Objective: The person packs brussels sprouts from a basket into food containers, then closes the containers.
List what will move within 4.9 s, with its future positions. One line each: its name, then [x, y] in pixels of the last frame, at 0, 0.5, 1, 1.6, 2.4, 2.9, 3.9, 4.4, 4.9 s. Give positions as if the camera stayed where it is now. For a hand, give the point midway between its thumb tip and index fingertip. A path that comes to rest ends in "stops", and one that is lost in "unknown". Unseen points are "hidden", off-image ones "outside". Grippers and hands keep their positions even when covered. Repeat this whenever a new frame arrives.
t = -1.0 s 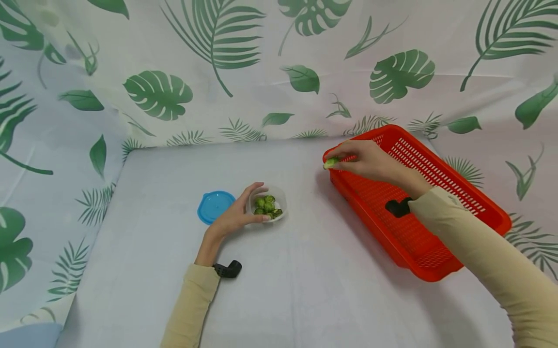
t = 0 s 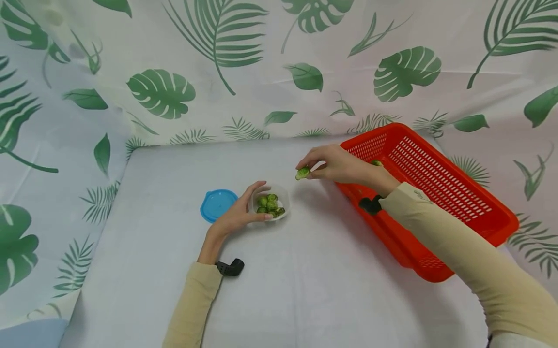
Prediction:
halved brussels sprout: [303, 173] [292, 181] [283, 191] [278, 197] stops
right hand: [311, 174] [302, 182] [291, 192] [287, 199] [286, 199] [287, 203] [298, 194] [312, 189] [346, 179]

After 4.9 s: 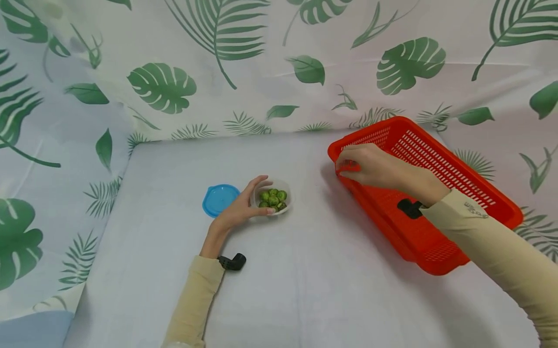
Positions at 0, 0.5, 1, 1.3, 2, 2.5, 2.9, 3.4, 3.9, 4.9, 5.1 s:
halved brussels sprout: hidden hidden hidden hidden [362, 178] [364, 173] [367, 164] [361, 155] [345, 149] [303, 161] [297, 164]
right hand: [348, 174] [364, 171] [366, 183] [363, 187] [367, 181] [372, 175] [375, 166] [366, 156] [354, 152] [311, 164] [306, 167]

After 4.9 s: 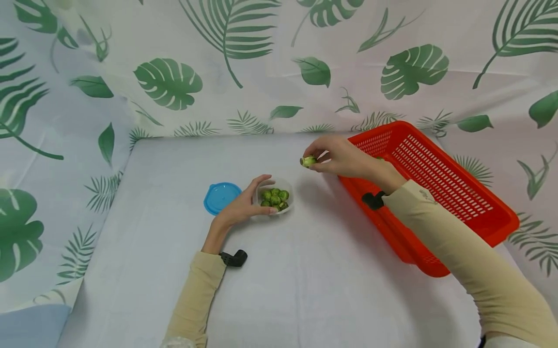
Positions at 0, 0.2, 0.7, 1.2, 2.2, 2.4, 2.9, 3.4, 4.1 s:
halved brussels sprout: [308, 161] [302, 165] [287, 173] [278, 182] [273, 187] stops
right hand: [316, 164] [310, 168] [297, 176] [286, 185] [284, 191] [284, 191] [285, 192] [287, 189] [312, 170]

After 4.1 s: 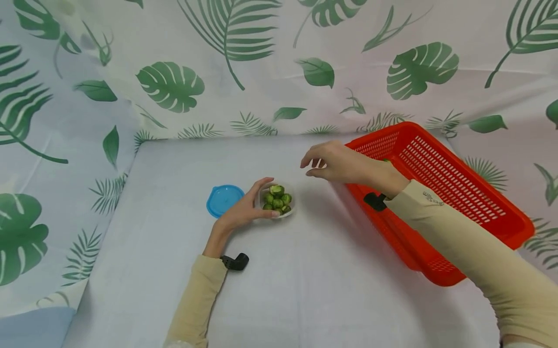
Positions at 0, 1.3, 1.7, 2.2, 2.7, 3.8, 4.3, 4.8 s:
halved brussels sprout: hidden hidden hidden hidden [357, 166] [349, 151] [331, 159] [316, 168]
right hand: [315, 173] [361, 166] [359, 170] [359, 172] [366, 165] [355, 151] [339, 159] [323, 168]

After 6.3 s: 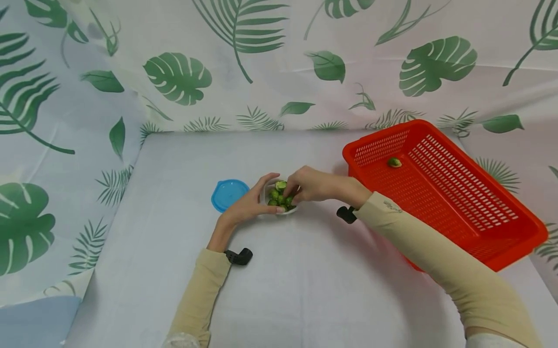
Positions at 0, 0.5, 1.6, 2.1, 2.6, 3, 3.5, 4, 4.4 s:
right hand: [298, 202] [296, 204] [296, 207] [299, 204] [316, 189] [338, 175] [361, 167] [374, 162] [381, 159]

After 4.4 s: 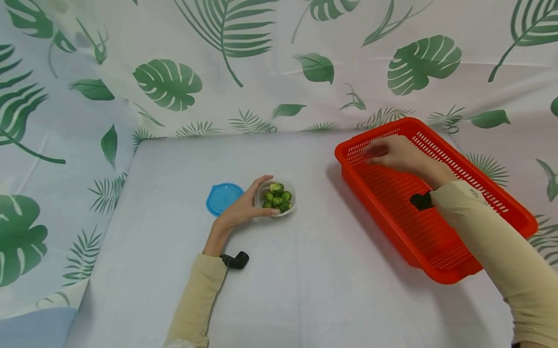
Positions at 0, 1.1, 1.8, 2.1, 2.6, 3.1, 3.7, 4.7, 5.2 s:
halved brussels sprout: hidden [386, 161] [386, 161] [386, 159] [377, 154] [367, 153] [340, 155] [296, 175] [275, 188]
right hand: [373, 158] [392, 156] [392, 159] [392, 158] [383, 154] [374, 152] [347, 152] [304, 175] [285, 187]

